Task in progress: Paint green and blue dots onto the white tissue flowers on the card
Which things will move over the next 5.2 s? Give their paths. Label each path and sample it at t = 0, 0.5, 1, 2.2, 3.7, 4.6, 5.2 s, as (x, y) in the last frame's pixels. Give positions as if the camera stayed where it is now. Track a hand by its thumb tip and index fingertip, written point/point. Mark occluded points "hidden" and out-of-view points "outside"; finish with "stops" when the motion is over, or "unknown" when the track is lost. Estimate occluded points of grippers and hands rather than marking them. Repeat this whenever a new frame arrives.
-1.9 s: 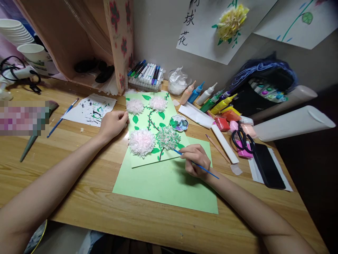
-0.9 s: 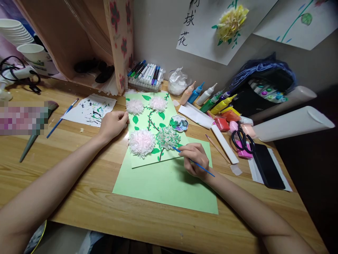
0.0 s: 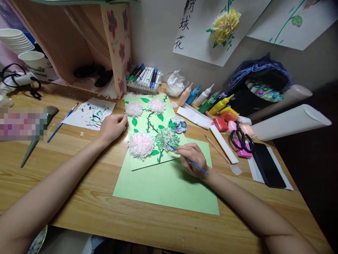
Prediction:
thin blue paintbrush: (189, 159) (198, 160) (197, 133) (200, 130) (201, 126) (204, 152) (205, 164)
right hand: (181, 154)/(173, 154) (189, 153)/(181, 152) (192, 131)/(185, 131) (196, 128)/(188, 129) (199, 124)/(193, 124) (202, 151)/(194, 152) (198, 161)/(190, 160)

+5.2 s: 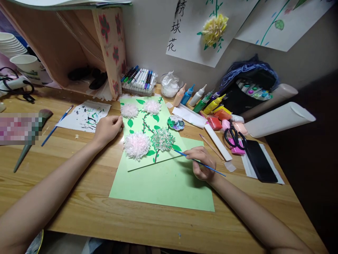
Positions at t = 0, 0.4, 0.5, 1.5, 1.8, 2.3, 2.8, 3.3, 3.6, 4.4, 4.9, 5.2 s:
thin blue paintbrush: (199, 162) (196, 165) (198, 166) (197, 169) (204, 166) (199, 136) (195, 130) (193, 131) (193, 132) (192, 132) (201, 136) (202, 148)
right hand: (192, 160)/(185, 159) (191, 163)/(183, 161) (191, 163)/(183, 161) (192, 165)/(184, 167) (199, 161)/(190, 162) (197, 136)/(189, 133) (192, 129)/(183, 126) (189, 130)/(181, 128) (190, 130)/(182, 129) (189, 131)/(181, 128) (209, 133)/(201, 136) (205, 145)/(197, 151)

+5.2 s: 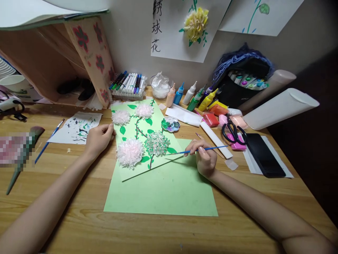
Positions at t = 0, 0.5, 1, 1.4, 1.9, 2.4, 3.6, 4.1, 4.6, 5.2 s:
thin blue paintbrush: (196, 150) (199, 153) (195, 153) (195, 151) (196, 151) (195, 152) (199, 159) (195, 145) (195, 148) (201, 149)
right hand: (198, 147)/(191, 154) (196, 150)/(188, 155) (194, 150)/(186, 157) (193, 149)/(185, 155) (194, 149)/(185, 154) (192, 150)/(183, 154) (195, 157)/(186, 161) (194, 141)/(188, 149) (194, 143)/(189, 151) (200, 146)/(190, 150)

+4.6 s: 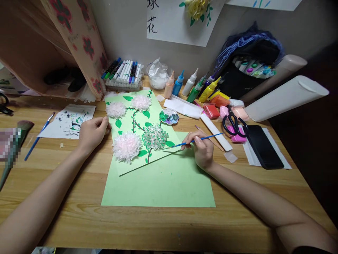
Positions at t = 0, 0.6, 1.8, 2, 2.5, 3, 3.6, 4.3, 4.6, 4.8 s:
thin blue paintbrush: (194, 141) (201, 142) (187, 125) (190, 125) (195, 124) (233, 91) (184, 99) (194, 93) stops
small paint-stained palette: (169, 117) (169, 117) (169, 117) (169, 117) (167, 117) (150, 91) (138, 88) (144, 90) stops
left hand: (107, 120)/(109, 128) (107, 120)/(110, 128) (131, 101)/(132, 112) (165, 100)/(161, 104) (166, 110)/(164, 110) (146, 84)/(140, 89) (140, 83)/(135, 87) (148, 89)/(138, 89) stops
right hand: (194, 136)/(188, 145) (200, 139)/(189, 143) (185, 123)/(175, 123) (189, 123)/(178, 124) (195, 121)/(182, 123) (228, 82)/(198, 102) (176, 95)/(160, 107) (188, 87)/(170, 103) stops

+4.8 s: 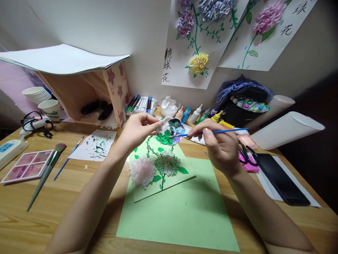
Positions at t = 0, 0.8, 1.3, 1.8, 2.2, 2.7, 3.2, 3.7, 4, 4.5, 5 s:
thin blue paintbrush: (208, 133) (209, 139) (208, 139) (208, 139) (208, 139) (212, 138) (207, 142) (216, 146) (216, 147) (214, 146) (212, 146)
right hand: (201, 129)/(188, 139) (199, 137)/(187, 145) (198, 137)/(187, 145) (198, 137)/(187, 145) (198, 137)/(187, 144) (202, 136)/(191, 143) (198, 139)/(189, 148) (201, 141)/(190, 149) (201, 142)/(190, 150) stops

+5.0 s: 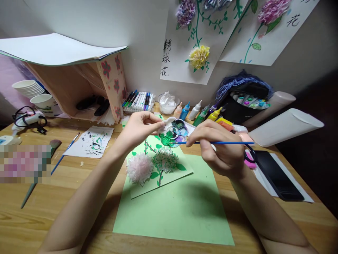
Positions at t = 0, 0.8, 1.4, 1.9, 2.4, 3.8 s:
thin blue paintbrush: (211, 143) (212, 145) (220, 141) (217, 142) hidden (214, 180)
small paint-stained palette: (173, 132) (173, 133) (174, 134) (175, 134) (172, 133) (160, 122)
left hand: (171, 125)/(163, 125) (172, 125)/(163, 125) (172, 124)/(164, 126) (173, 127)/(166, 126) (170, 124)/(163, 124) (159, 115)/(151, 116)

